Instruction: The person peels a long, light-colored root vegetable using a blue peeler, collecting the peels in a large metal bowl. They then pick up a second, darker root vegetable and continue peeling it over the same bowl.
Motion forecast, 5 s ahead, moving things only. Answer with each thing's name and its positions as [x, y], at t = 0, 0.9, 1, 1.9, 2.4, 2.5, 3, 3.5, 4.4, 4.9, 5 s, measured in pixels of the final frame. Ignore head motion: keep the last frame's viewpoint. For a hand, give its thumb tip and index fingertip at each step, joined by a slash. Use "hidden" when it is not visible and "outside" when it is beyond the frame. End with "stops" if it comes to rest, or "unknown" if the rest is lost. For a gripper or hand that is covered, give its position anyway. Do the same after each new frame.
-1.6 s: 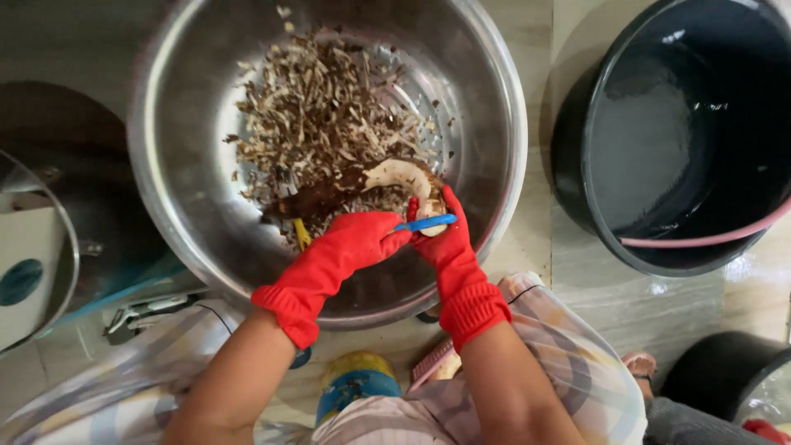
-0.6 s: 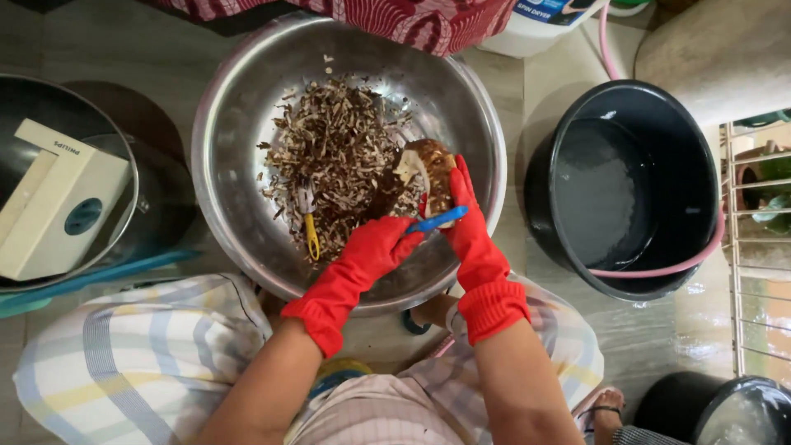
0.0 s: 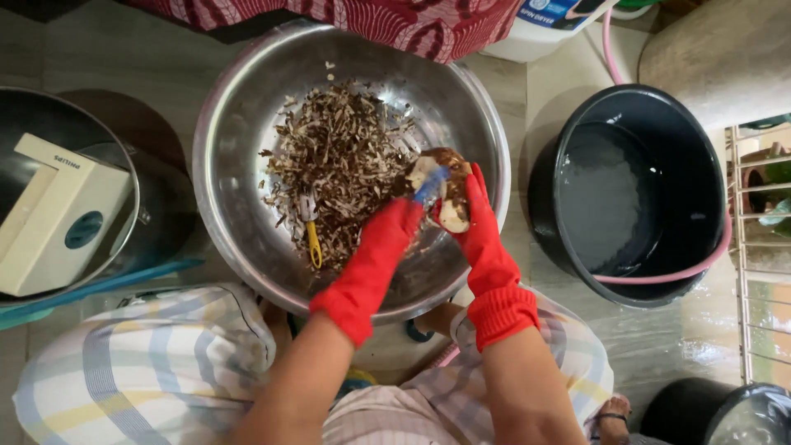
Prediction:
blue peeler: [426, 190] [433, 217] [433, 221] [399, 181] [394, 187] [383, 188] [379, 188] [367, 202] [369, 215] [373, 211] [402, 206]
curved root vegetable: [442, 178] [428, 180] [426, 183] [437, 204] [437, 209] [435, 209] [430, 212] stops
left hand: [423, 211]/[413, 213] [421, 233]/[416, 223] [423, 237]/[418, 227] [397, 193]/[394, 202] [392, 201]/[388, 206] [381, 201]/[378, 209] [379, 200]/[376, 212] [373, 210]/[378, 223] [380, 222]/[387, 230] [389, 219]/[394, 224] [413, 220]/[416, 228]
right hand: [459, 178]/[464, 163] [459, 182]/[460, 162] [457, 184]/[458, 164] [438, 228]/[456, 185] [432, 252]/[450, 195] [430, 257]/[447, 198] [430, 264]/[442, 202] [427, 261]/[443, 201] [425, 260]/[442, 201] [428, 254]/[445, 203] [424, 250]/[444, 197]

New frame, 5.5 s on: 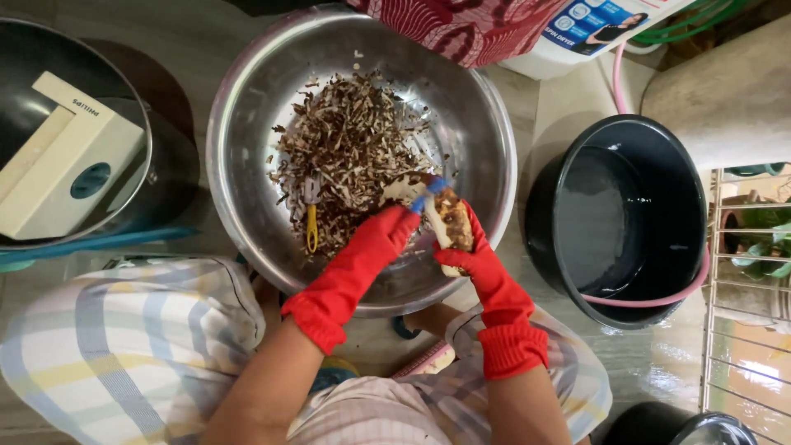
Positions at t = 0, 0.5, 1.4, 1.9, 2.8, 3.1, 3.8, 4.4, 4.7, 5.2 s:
blue peeler: [423, 198] [400, 183] [381, 199] [390, 187] [433, 214] [384, 177] [381, 184] [407, 182] [428, 221] [428, 223]
curved root vegetable: [444, 214] [442, 216] [444, 218] [446, 216] [435, 208] [429, 213] [426, 220] [417, 196] [417, 190] [425, 192]
left hand: [418, 219]/[415, 225] [401, 199]/[393, 212] [377, 210]/[379, 221] [393, 202]/[395, 217] [423, 230]/[403, 235] [386, 190]/[372, 204] [384, 203]/[381, 205] [399, 197]/[384, 199] [416, 240]/[395, 238] [413, 247]/[403, 235]
right hand: [432, 259]/[455, 199] [437, 266]/[457, 202] [441, 275]/[459, 213] [443, 270]/[461, 212] [441, 256]/[459, 205] [441, 263]/[456, 209] [423, 266]/[437, 214] [398, 237]/[421, 182] [402, 237]/[423, 184] [413, 247]/[435, 194]

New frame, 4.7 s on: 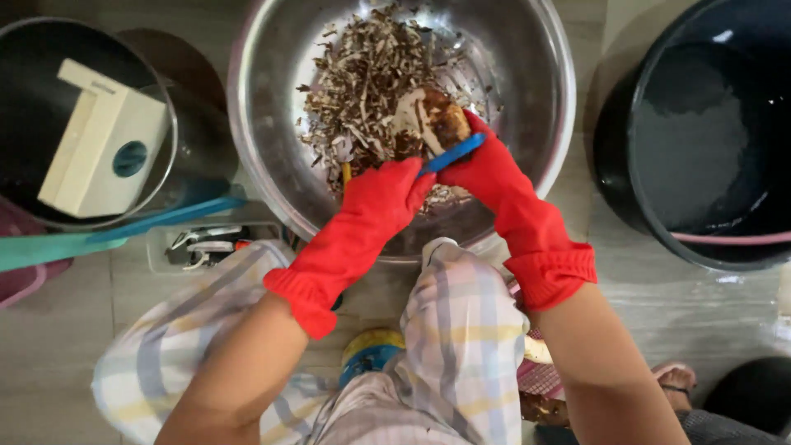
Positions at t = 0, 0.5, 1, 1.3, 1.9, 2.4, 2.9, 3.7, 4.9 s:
blue peeler: [449, 156] [454, 160] [446, 158] [413, 104] [445, 131] [402, 95] [400, 100] [381, 115] [406, 130]
curved root vegetable: [435, 122] [445, 123] [443, 120] [445, 127] [433, 124] [435, 142] [433, 146] [426, 152] [434, 168]
left hand: [435, 178]/[415, 181] [437, 189]/[427, 178] [432, 181]/[421, 173] [407, 129]/[400, 139] [427, 149]/[416, 145] [400, 112]/[386, 124] [394, 111]/[378, 111] [378, 138]/[370, 145] [382, 144]/[380, 162]
right hand: [422, 178]/[442, 115] [437, 189]/[459, 125] [430, 186]/[454, 119] [432, 184]/[451, 119] [425, 188]/[442, 136] [421, 199]/[446, 133] [420, 208]/[442, 138] [426, 212]/[441, 135] [439, 221]/[446, 150]

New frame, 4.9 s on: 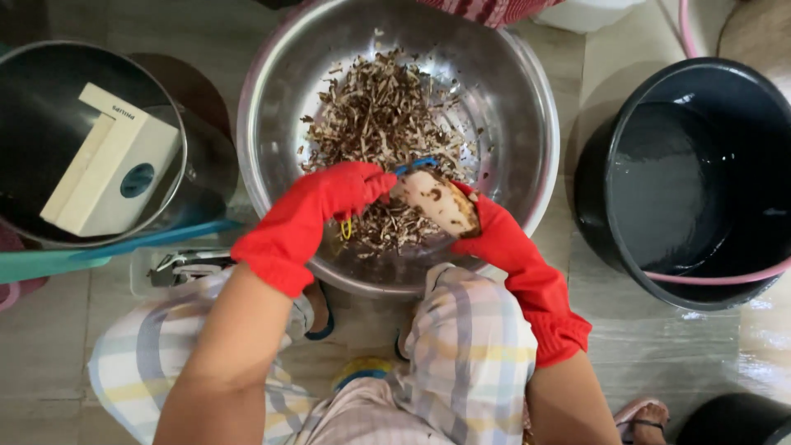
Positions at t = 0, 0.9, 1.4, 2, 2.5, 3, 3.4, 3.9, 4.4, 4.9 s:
blue peeler: [412, 166] [399, 182] [397, 189] [380, 193] [391, 198] [385, 200] [434, 194] [444, 196] [446, 197] [410, 168]
curved root vegetable: [439, 203] [454, 202] [455, 209] [458, 216] [461, 216] [463, 213] [462, 222] [455, 220] [441, 203] [443, 198]
left hand: [389, 178]/[384, 194] [393, 200]/[395, 213] [401, 204]/[396, 216] [376, 203]/[371, 217] [392, 213]/[396, 230] [386, 215]/[390, 230] [423, 210]/[417, 227] [435, 207]/[422, 207] [442, 208]/[420, 218] [414, 190]/[394, 195]
right hand: [442, 253]/[450, 187] [467, 255]/[477, 193] [464, 253]/[475, 194] [475, 258]/[486, 203] [472, 262]/[485, 207] [482, 257]/[494, 202] [478, 259]/[483, 206] [468, 250]/[475, 199] [457, 243]/[468, 196] [453, 244]/[461, 188]

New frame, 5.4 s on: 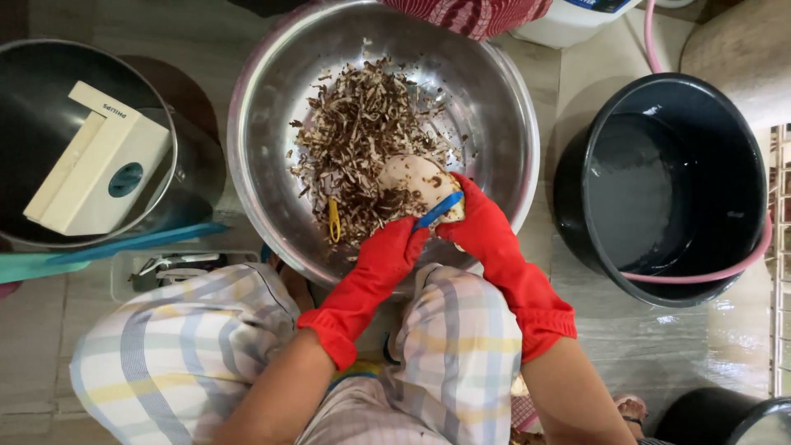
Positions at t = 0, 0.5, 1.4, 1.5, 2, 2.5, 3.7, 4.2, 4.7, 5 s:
blue peeler: [436, 211] [431, 198] [397, 158] [392, 145] [383, 150] [377, 158] [391, 184] [382, 186] [383, 166] [434, 177]
curved root vegetable: [426, 184] [427, 176] [421, 191] [417, 186] [409, 194] [399, 203] [424, 216] [424, 216] [431, 184] [425, 172]
left hand: [426, 231]/[416, 227] [422, 216]/[416, 218] [408, 190]/[387, 199] [390, 166]/[366, 172] [376, 167]/[362, 161] [366, 172]/[343, 166] [366, 195]/[371, 205] [367, 199]/[368, 204] [379, 187]/[379, 198] [425, 198]/[412, 195]
right hand: [431, 233]/[450, 175] [428, 227]/[452, 170] [411, 242]/[424, 209] [409, 241]/[421, 209] [405, 248]/[419, 212] [402, 257]/[415, 206] [447, 266]/[444, 212] [454, 262]/[449, 210] [432, 237]/[440, 198] [410, 244]/[427, 181]

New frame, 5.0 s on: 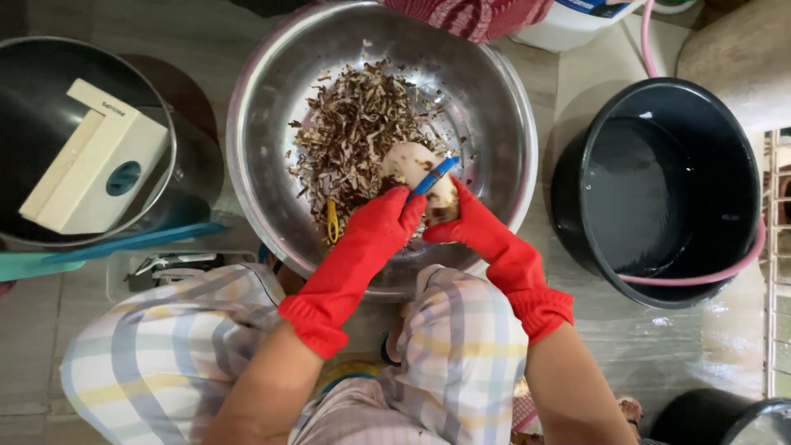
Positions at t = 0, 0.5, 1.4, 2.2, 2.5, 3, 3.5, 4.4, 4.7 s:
blue peeler: [431, 178] [428, 169] [428, 149] [435, 160] [439, 164] [436, 164] [437, 160] [422, 128] [426, 149]
curved root vegetable: [423, 173] [423, 163] [430, 153] [432, 150] [435, 151] [443, 146] [422, 149] [414, 162] [409, 155]
left hand: [423, 199]/[410, 196] [416, 190]/[406, 184] [421, 169]/[405, 169] [425, 178]/[413, 176] [428, 180]/[417, 186] [427, 188]/[416, 193] [429, 174]/[407, 176] [421, 135]/[393, 127] [427, 176]/[397, 171]
right hand: [407, 245]/[424, 183] [446, 170]/[424, 181] [462, 154]/[436, 168] [464, 155]/[438, 162] [474, 153]/[442, 168] [475, 148]/[454, 161] [452, 155]/[430, 166] [423, 160]/[399, 158] [423, 162]/[396, 161]

